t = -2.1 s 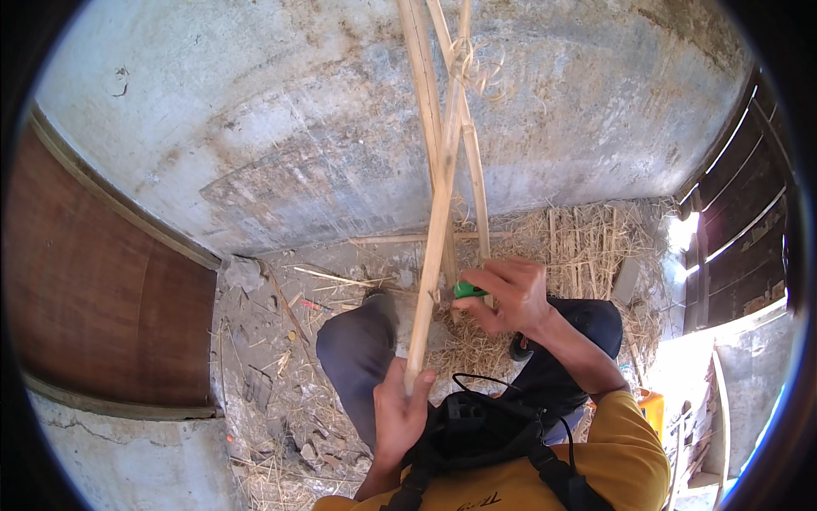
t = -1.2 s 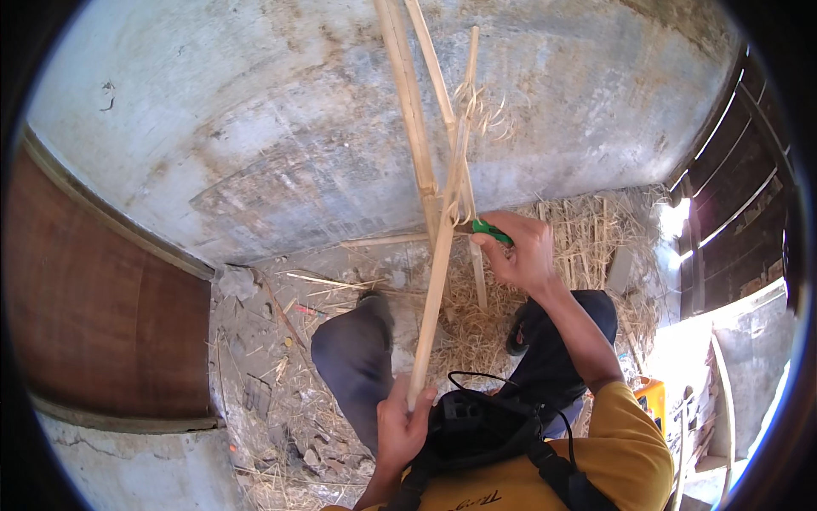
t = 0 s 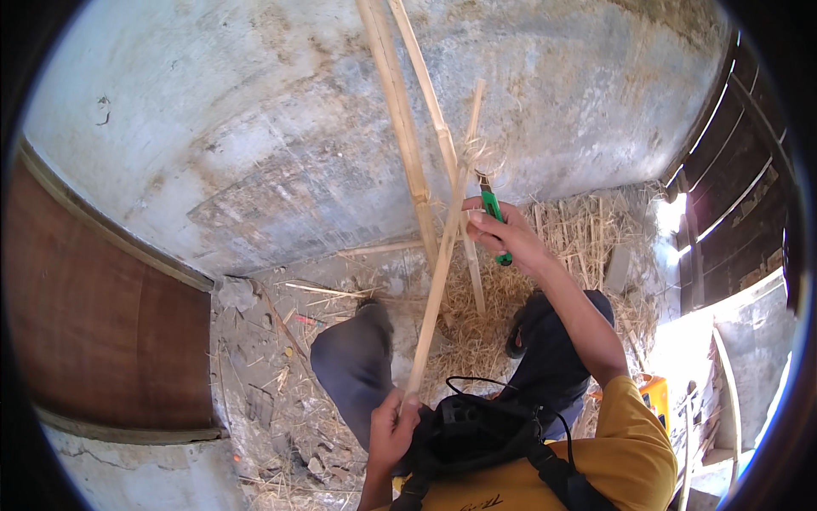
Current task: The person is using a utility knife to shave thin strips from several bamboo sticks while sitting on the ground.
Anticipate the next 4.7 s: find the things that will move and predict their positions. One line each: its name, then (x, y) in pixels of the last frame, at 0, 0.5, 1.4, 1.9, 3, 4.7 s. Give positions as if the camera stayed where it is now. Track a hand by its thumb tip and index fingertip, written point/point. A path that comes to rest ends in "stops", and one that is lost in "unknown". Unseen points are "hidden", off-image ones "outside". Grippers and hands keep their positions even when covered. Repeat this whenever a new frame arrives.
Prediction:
long flat bamboo strip: (444, 262) (451, 264) (392, 251) (407, 255) (405, 259) (429, 300)
green utility knife: (493, 215) (497, 221) (466, 266) (446, 294) (444, 295) (488, 236)
left hand: (413, 396)/(416, 409) (421, 368)/(420, 360) (397, 320)/(413, 328) (407, 324)/(421, 333) (406, 328)/(421, 339) (420, 378)/(431, 389)
right hand: (474, 208)/(462, 213) (460, 229)/(461, 226) (454, 276)/(450, 257) (441, 310)/(435, 281) (438, 306)/(440, 282) (469, 240)/(461, 239)

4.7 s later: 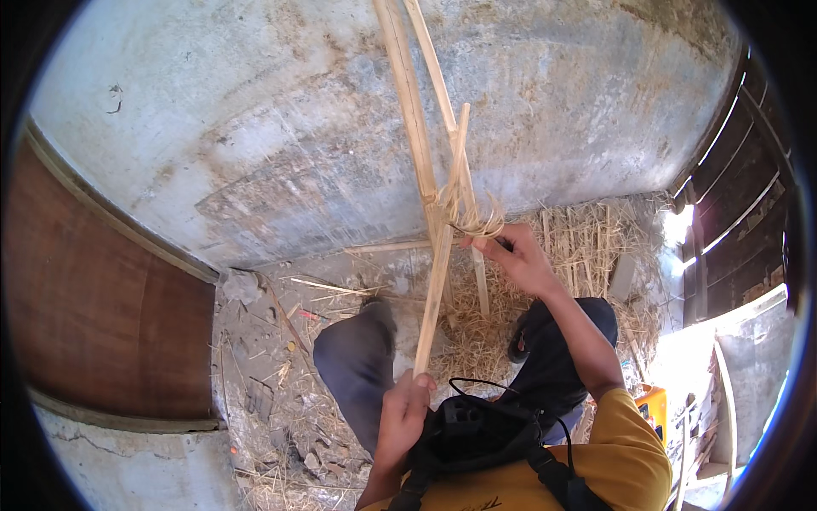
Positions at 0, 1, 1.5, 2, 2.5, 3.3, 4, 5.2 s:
long flat bamboo strip: (434, 300) (427, 310) (433, 314) (435, 317) (434, 322) (442, 325) (418, 328) (428, 335)
green utility knife: (495, 239) (467, 259) (471, 251) (475, 252) (489, 259) (513, 258) (467, 263) (472, 294)
left hand: (422, 377)/(433, 389) (416, 364)/(420, 368) (421, 369)/(423, 371) (421, 374)/(425, 379) (406, 381)/(415, 399) (397, 387)/(404, 407) (403, 376)/(410, 389) (432, 322)/(434, 299)
right hand: (476, 243)/(468, 241) (468, 261)/(466, 217) (470, 257)/(474, 233) (470, 259)/(470, 249) (478, 268)/(477, 260) (500, 272)/(497, 282) (459, 267)/(459, 247) (459, 300)/(457, 291)

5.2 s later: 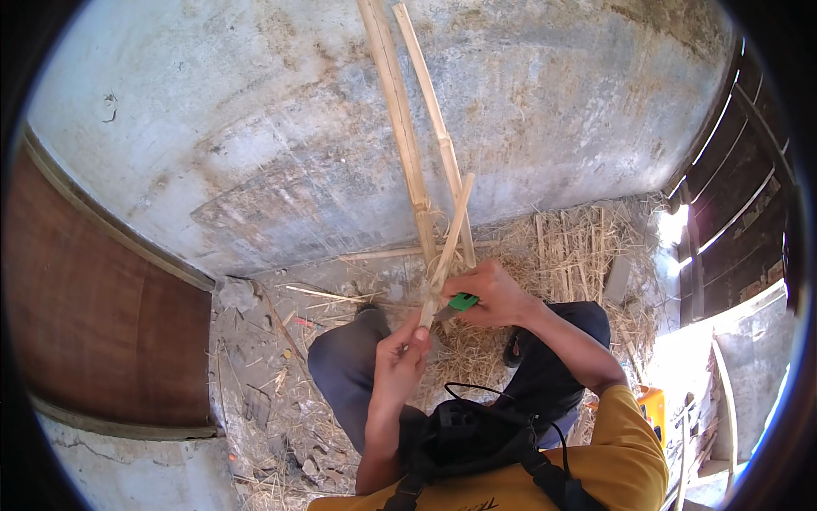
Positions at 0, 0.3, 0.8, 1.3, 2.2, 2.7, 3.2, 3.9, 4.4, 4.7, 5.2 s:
long flat bamboo strip: (420, 342) (420, 348) (400, 342) (406, 338) (389, 339) (397, 340) (406, 341) (402, 341) (401, 361) (392, 352) (404, 351)
green utility knife: (463, 301) (473, 300) (478, 282) (453, 304) (515, 235) (467, 279) (448, 306) (439, 302) (508, 216) (473, 261) (440, 302)
left hand: (424, 329)/(426, 306) (422, 336)/(432, 315) (401, 328)/(409, 308) (414, 329)/(409, 303) (388, 332)/(397, 310) (399, 340)/(397, 314) (408, 344)/(407, 317) (401, 337)/(410, 316) (405, 355)/(401, 331) (396, 351)/(392, 327) (406, 350)/(408, 325)
right hand: (451, 307)/(449, 298) (447, 311)/(454, 309) (451, 292)/(451, 286) (428, 315)/(430, 300) (476, 255)/(472, 250) (452, 295)/(452, 270) (440, 320)/(440, 296) (431, 315)/(438, 288) (489, 219)/(498, 211) (456, 268)/(462, 248) (430, 320)/(434, 292)

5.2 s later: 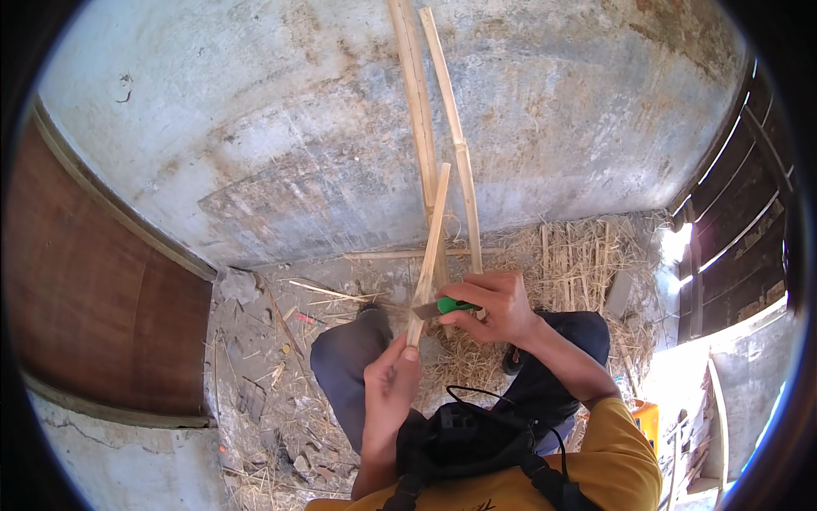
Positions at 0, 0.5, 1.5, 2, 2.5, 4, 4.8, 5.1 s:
long flat bamboo strip: (411, 351) (407, 354) (403, 365) (402, 376) (413, 390) (461, 289) (434, 236) (432, 233)
green utility knife: (451, 304) (448, 303) (446, 313) (485, 274) (500, 245) (510, 247) (472, 288) (448, 326)
left hand: (413, 351)/(416, 326) (409, 347)/(419, 328) (403, 358)/(416, 339) (401, 371)/(414, 350) (417, 385)/(426, 363) (428, 365)/(436, 358) (408, 355)/(425, 365) (407, 352)/(421, 367)
right hand: (440, 321)/(445, 294) (437, 315)/(446, 292) (439, 327)/(442, 305) (467, 286)/(473, 268) (487, 242)/(492, 234) (481, 244)/(472, 242) (460, 302)/(461, 283) (438, 342)/(443, 317)

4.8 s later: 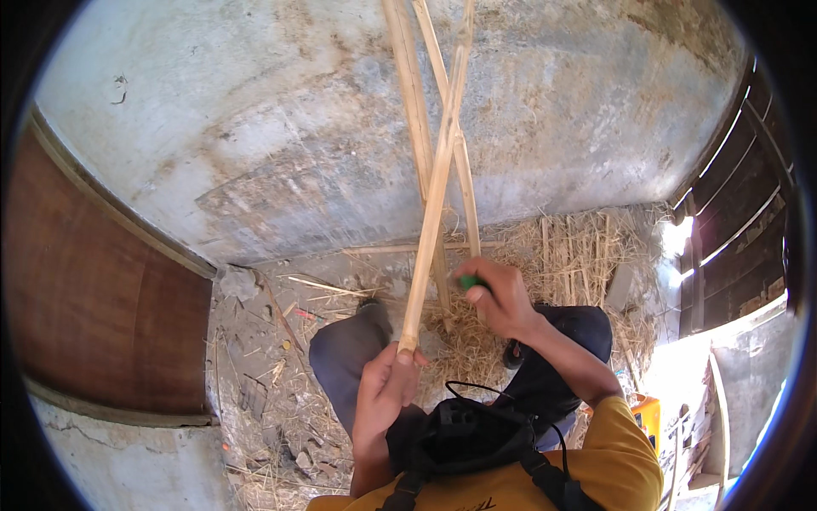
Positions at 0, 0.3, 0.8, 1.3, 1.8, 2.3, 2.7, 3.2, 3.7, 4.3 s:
long flat bamboo strip: (430, 230) (428, 227) (431, 227) (429, 227) (431, 235) (444, 247) (445, 240) (424, 227) (428, 229) (427, 239)
green utility knife: (470, 282) (445, 321) (444, 327) (445, 318) (457, 291) (479, 282) (469, 291) (445, 321) (456, 302) (456, 296)
left hand: (405, 351)/(423, 360) (405, 348)/(419, 363) (402, 344)/(424, 363) (402, 346)/(419, 368) (402, 352)/(414, 379) (416, 361)/(424, 379) (425, 346)/(433, 356) (411, 341)/(422, 352) (411, 347)/(423, 364) (411, 356)/(419, 377)
right hand: (458, 296)/(459, 277) (436, 338)/(441, 312) (435, 341)/(440, 315) (436, 334)/(443, 307) (445, 304)/(454, 282) (453, 290)/(452, 277) (445, 306)/(445, 287) (436, 336)/(439, 311) (441, 316)/(449, 294) (443, 310)/(450, 288)

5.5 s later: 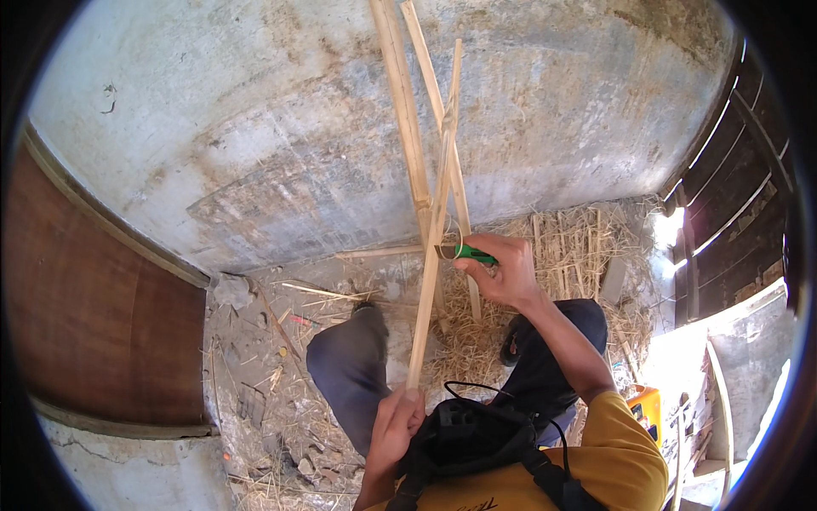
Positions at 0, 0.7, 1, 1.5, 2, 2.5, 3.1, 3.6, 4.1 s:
long flat bamboo strip: (430, 266) (433, 284) (441, 287) (445, 280) (459, 260) (448, 236) (422, 225) (418, 231) (420, 234)
green utility knife: (471, 253) (482, 216) (491, 193) (497, 212) (507, 222) (482, 246) (446, 321) (444, 316) (448, 301)
left hand: (411, 388)/(414, 416) (413, 407)/(416, 428) (416, 413)/(419, 432) (416, 400)/(420, 421) (430, 376)/(432, 379) (420, 369)/(425, 373) (408, 353)/(422, 363) (408, 357)/(420, 371) (410, 363)/(422, 381)
right hand: (457, 260)/(462, 245) (466, 216)/(473, 212) (477, 192)/(482, 189) (496, 193)/(471, 213) (474, 226)/(472, 223) (473, 256)/(463, 244) (436, 338)/(441, 312) (435, 331)/(442, 307) (441, 305)/(448, 284)

